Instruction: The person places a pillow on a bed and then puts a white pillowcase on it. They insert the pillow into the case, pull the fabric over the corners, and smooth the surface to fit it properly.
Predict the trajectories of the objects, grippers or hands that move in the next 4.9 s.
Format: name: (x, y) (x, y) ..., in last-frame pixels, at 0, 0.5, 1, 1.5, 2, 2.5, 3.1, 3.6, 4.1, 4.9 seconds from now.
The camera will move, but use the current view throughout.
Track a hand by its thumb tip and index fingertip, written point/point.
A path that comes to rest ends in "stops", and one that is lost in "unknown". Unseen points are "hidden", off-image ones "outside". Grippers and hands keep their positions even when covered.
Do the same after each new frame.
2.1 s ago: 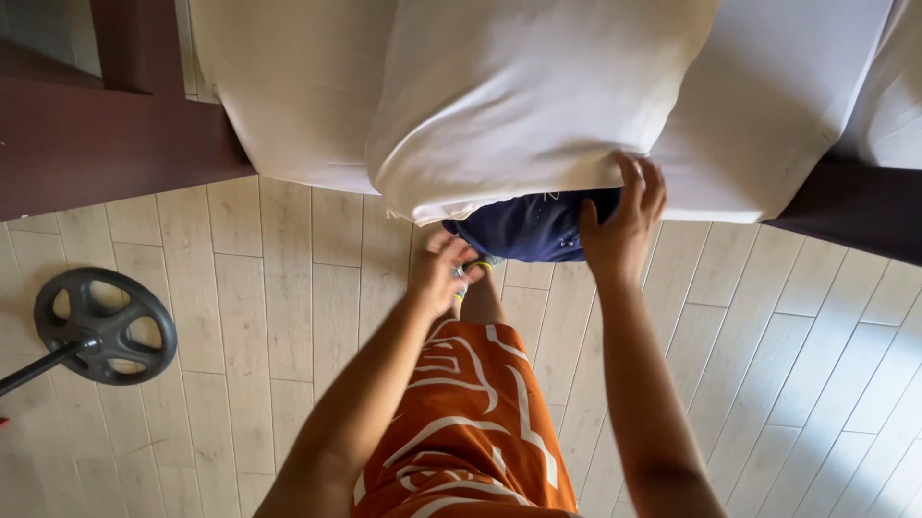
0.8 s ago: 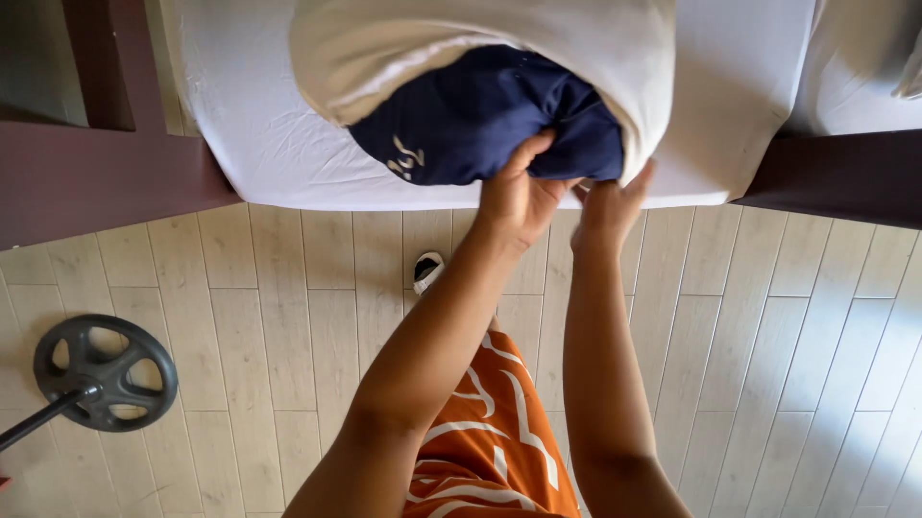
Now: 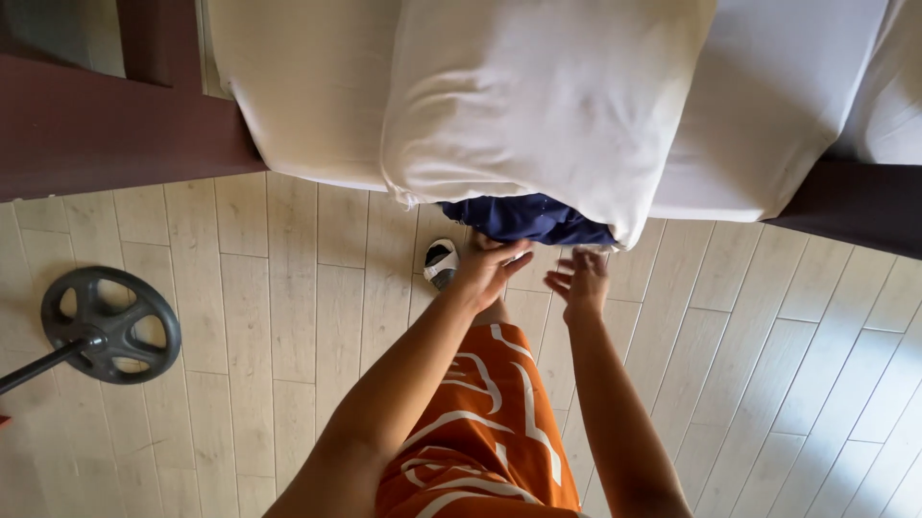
navy blue pillow: (527, 219) (553, 186) hidden hidden hidden hidden hidden hidden hidden hidden
white pillowcase: (540, 94) (543, 76) (530, 96) (517, 93) (518, 92) (519, 94) (519, 114) (507, 116) (524, 81) outside
left hand: (518, 239)/(507, 221) (493, 112)/(508, 107) (387, 147)/(380, 136) (580, 218)/(588, 202) (629, 223)/(614, 225) (619, 234)/(612, 226) (556, 213)/(551, 215) (465, 196)/(460, 206) (347, 164)/(342, 160) (495, 9)/outside
right hand: (571, 248)/(578, 249) (609, 251)/(612, 249) (592, 247)/(592, 257) (601, 237)/(604, 246) (614, 234)/(615, 244) (630, 223)/(621, 224) (633, 217)/(626, 225) (627, 219)/(619, 226) (634, 219)/(641, 220) (452, 144)/(456, 116)

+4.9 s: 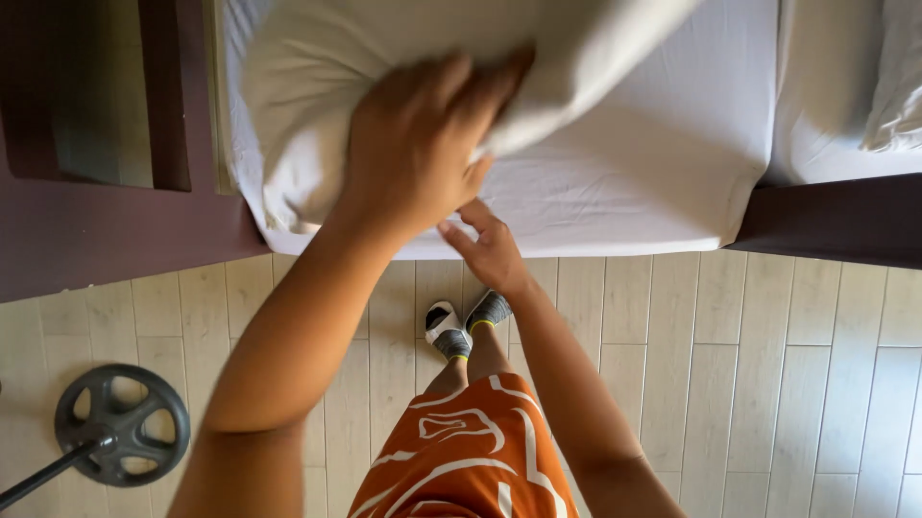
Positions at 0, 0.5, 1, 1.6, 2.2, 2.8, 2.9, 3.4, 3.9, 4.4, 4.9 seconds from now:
white pillowcase: (447, 50) (493, 118) (462, 159) stops
left hand: (480, 127)/(498, 66) (475, 204)/(478, 169) (399, 136)/(377, 91) (347, 145)/(317, 114) (421, 130)/(412, 89) (345, 68)/(317, 45) (356, 63)/(327, 39) (357, 56)/(331, 29) (587, 142)/(580, 110) (317, 114)/(299, 85) (426, 211)/(409, 171)
right hand: (450, 225)/(452, 197) (492, 171)/(490, 138) (573, 133)/(603, 96) (425, 155)/(417, 106) (582, 76)/(612, 36) (563, 103)/(580, 70) (469, 132)/(483, 96) (575, 91)/(601, 58) (622, 78)/(646, 55) (621, 82)/(641, 59) (605, 73)/(627, 46)

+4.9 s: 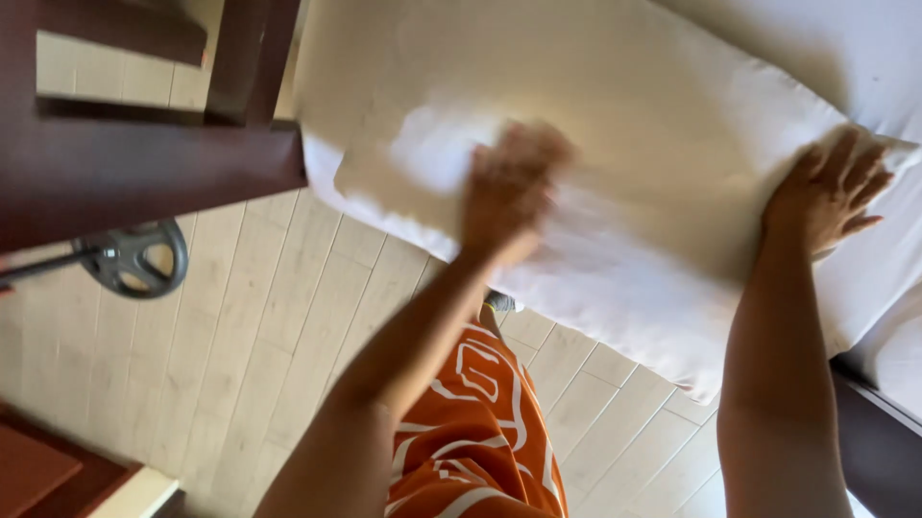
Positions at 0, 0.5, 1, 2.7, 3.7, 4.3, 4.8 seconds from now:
white pillowcase: (605, 165) (569, 140) (569, 145) (592, 151) stops
left hand: (550, 196)/(559, 147) (347, 142)/(344, 149) (329, 117)/(328, 144) (530, 71)/(586, 52) (616, 178)/(626, 126) (571, 6)/outside (557, 78)/(565, 17)
right hand: (815, 147)/(857, 130) (616, 168)/(668, 127) (658, 243)/(715, 217) (726, 291)/(772, 288) (700, 140)/(758, 111) (707, 148)/(771, 126) (699, 155)/(766, 131)

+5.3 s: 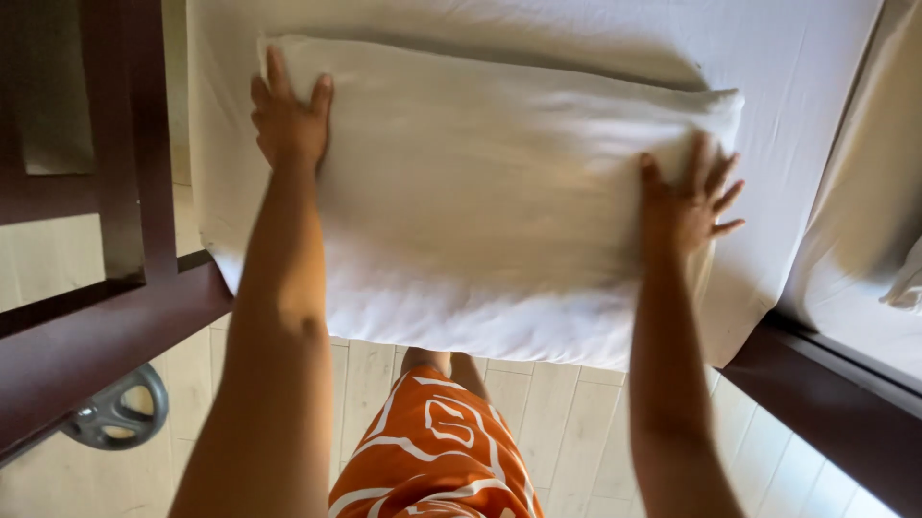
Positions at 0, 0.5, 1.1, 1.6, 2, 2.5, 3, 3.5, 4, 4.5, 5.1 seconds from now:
white pillowcase: (490, 201) (500, 153) (490, 195) (502, 202) stops
left hand: (334, 87)/(275, 57) (149, 116)/(132, 45) (270, 271)/(271, 269) (596, 277)/(599, 231) (368, 100)/(353, 64) (380, 84)/(366, 47) (437, 110)/(414, 70) (477, 101)/(478, 73) (499, 112)/(483, 66) (344, 202)/(327, 162) (348, 195)/(331, 156)
right hand: (639, 160)/(707, 140) (789, 248)/(840, 207) (652, 327)/(657, 317) (606, 267)/(655, 251) (612, 265)/(656, 247) (423, 178)/(436, 129) (665, 153)/(701, 132) (664, 148)/(709, 124) (671, 142)/(713, 117) (661, 146)/(703, 122) (574, 275)/(628, 248)

